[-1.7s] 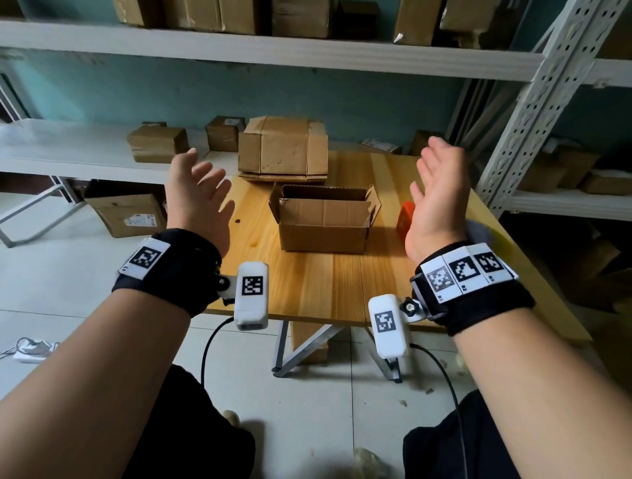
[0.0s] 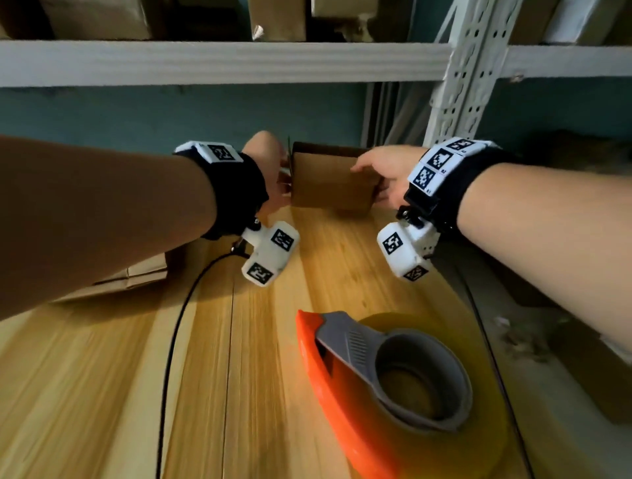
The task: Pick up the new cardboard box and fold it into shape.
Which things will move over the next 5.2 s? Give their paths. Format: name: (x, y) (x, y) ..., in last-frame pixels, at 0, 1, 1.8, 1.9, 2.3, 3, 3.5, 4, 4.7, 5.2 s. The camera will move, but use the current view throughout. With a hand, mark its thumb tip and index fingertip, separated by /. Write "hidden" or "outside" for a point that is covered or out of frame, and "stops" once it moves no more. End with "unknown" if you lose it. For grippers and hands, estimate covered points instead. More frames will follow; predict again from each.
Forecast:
small open cardboard box: (333, 179) hidden (338, 194) stops
new foldable cardboard box: (123, 272) (123, 272) (123, 272) (123, 272) (123, 272) outside (36, 321) (103, 381) (94, 398) (31, 426)
left hand: (282, 157)/(296, 165) (9, 289)/(46, 294) outside outside outside outside outside outside outside unknown
right hand: (347, 175)/(357, 179) (180, 132)/(233, 158) (167, 244)/(193, 226) (161, 202)/(191, 193) (126, 215)/(180, 217) (20, 190)/(78, 175) outside/(223, 285) (138, 363)/(169, 357) (185, 354)/(144, 397) unknown

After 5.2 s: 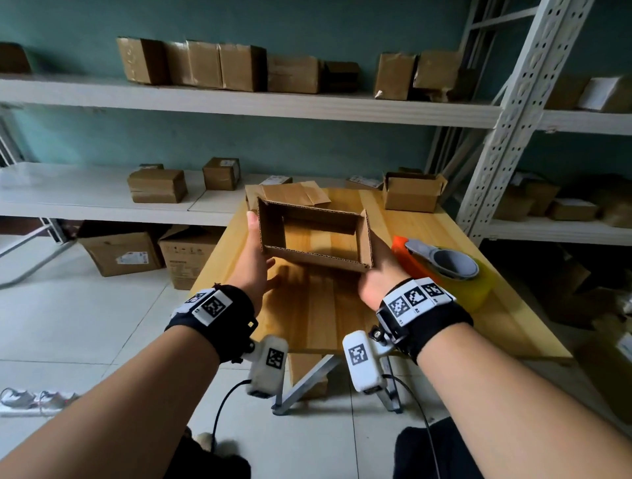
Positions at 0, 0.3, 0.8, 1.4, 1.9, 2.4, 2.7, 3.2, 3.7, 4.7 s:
new foldable cardboard box: (315, 235) (316, 241) (319, 250) (336, 248) (330, 230) (324, 228) (330, 229) (320, 234) (298, 235) (311, 228)

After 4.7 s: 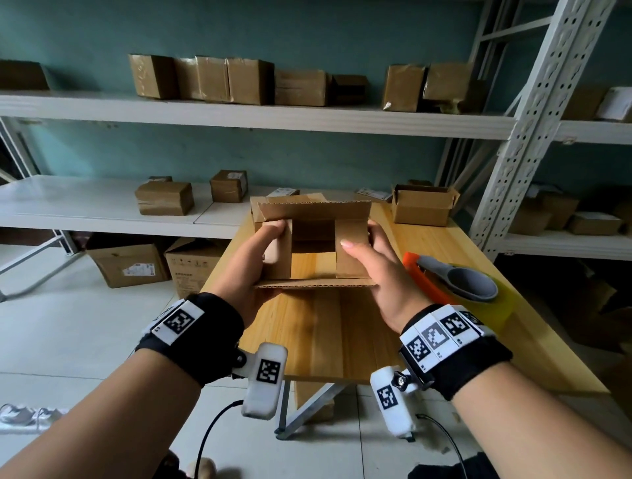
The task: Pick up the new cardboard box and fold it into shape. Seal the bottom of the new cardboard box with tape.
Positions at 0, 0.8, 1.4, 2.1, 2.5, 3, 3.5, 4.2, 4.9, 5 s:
new foldable cardboard box: (316, 245) (322, 251) (329, 259) (325, 270) (325, 289) (325, 285) (333, 278) (322, 259) (327, 255) (327, 255)
orange tape dispenser with tape roll: (460, 290) (460, 290) (460, 290) (460, 290) (460, 290) (460, 290) (460, 290) (460, 290) (446, 285) (446, 285)
left hand: (285, 220)/(293, 237) (288, 233)/(288, 200) (278, 202)/(293, 229) (312, 235)/(300, 235) (303, 237)/(309, 243) (305, 233)/(305, 238) (327, 261)/(327, 243) (356, 247)/(351, 250) (382, 278)/(387, 288) (383, 280)/(389, 289)
right hand: (345, 238)/(350, 216) (358, 241)/(357, 201) (383, 228)/(356, 222) (345, 229)/(348, 231) (341, 242)/(348, 248) (341, 246)/(344, 245) (340, 241)/(338, 234) (363, 236)/(358, 200) (415, 287)/(450, 275) (430, 287)/(450, 276)

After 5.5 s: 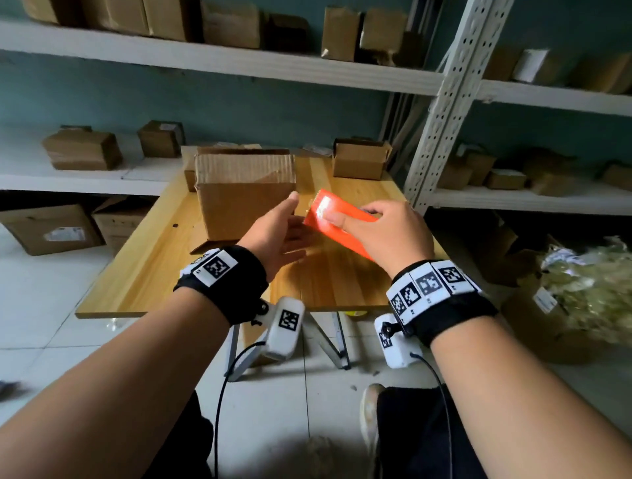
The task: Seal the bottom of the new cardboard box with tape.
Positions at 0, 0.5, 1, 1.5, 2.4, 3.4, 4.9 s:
orange tape dispenser with tape roll: (351, 227) (331, 230) (310, 234) (305, 242) (348, 244) (345, 249) (355, 242)
strip of clear tape: hidden hidden hidden hidden (247, 214) (280, 239) (190, 219)
left hand: (300, 195)/(313, 224) (293, 211)/(307, 218) (268, 212)/(275, 220) (252, 213)/(256, 220) (190, 200)/(185, 192) (276, 228)/(275, 225) (156, 159)/(158, 198)
right hand: (330, 209)/(357, 226) (313, 213)/(324, 223) (296, 222)/(306, 215) (285, 238)/(300, 219) (322, 235)/(347, 223) (298, 195)/(326, 190) (224, 267)/(190, 265)

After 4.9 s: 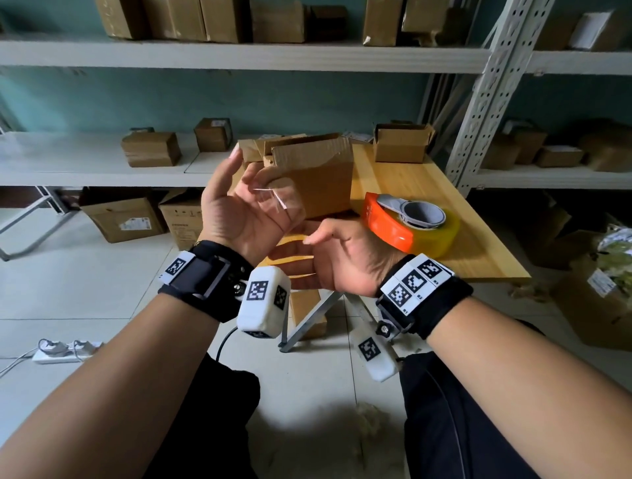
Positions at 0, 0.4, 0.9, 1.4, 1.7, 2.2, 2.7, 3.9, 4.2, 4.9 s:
new foldable cardboard box: (311, 178) (311, 178) (311, 178) (311, 178) (311, 178) (311, 178) (311, 178) (298, 181) (299, 186) (298, 189)
strip of clear tape: (276, 201) (287, 202) (280, 195) (299, 174) (311, 128) (295, 117) (291, 120) (298, 138) (293, 142) (287, 145)
left hand: (253, 153)/(253, 184) (253, 155)/(259, 180) (238, 150)/(248, 177) (264, 152)/(259, 163) (265, 118)/(260, 109) (252, 99)/(245, 92) (252, 111)/(245, 105) (273, 139)/(254, 132) (269, 142)/(251, 138) (257, 145)/(229, 137)
right hand: (302, 239)/(274, 239) (300, 211)/(278, 222) (295, 226)/(293, 218) (335, 191)/(335, 187) (356, 126)/(364, 133) (337, 102)/(342, 111) (334, 114)/(335, 124) (319, 126)/(325, 137) (309, 129)/(321, 143) (317, 130)/(325, 141)

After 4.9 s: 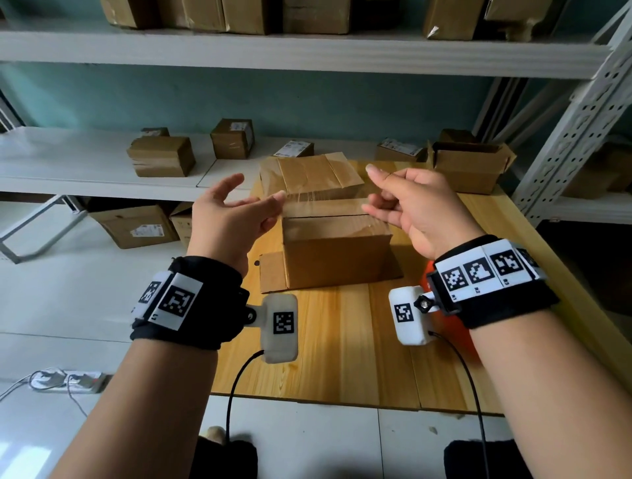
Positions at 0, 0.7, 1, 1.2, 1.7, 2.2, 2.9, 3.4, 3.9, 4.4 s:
new foldable cardboard box: (334, 244) (334, 244) (334, 244) (334, 244) (334, 244) (334, 249) (341, 254) (346, 254) (353, 254) (355, 254)
strip of clear tape: (324, 192) (317, 203) (316, 205) (316, 206) (318, 211) (322, 207) (338, 205) (342, 200) (336, 191) (351, 200)
left hand: (282, 193)/(244, 175) (267, 205)/(259, 204) (266, 213)/(263, 210) (267, 214)/(264, 213) (273, 222)/(272, 222) (273, 212)/(282, 211) (284, 192)/(315, 199) (289, 191)/(315, 202) stops
right hand: (369, 172)/(379, 186) (366, 181)/(368, 189) (365, 182)/(369, 190) (365, 181)/(368, 189) (362, 185)/(366, 190) (371, 187)/(374, 194) (382, 189)/(380, 198) (379, 190)/(381, 190) (371, 160)/(369, 162) (387, 180)/(404, 158)

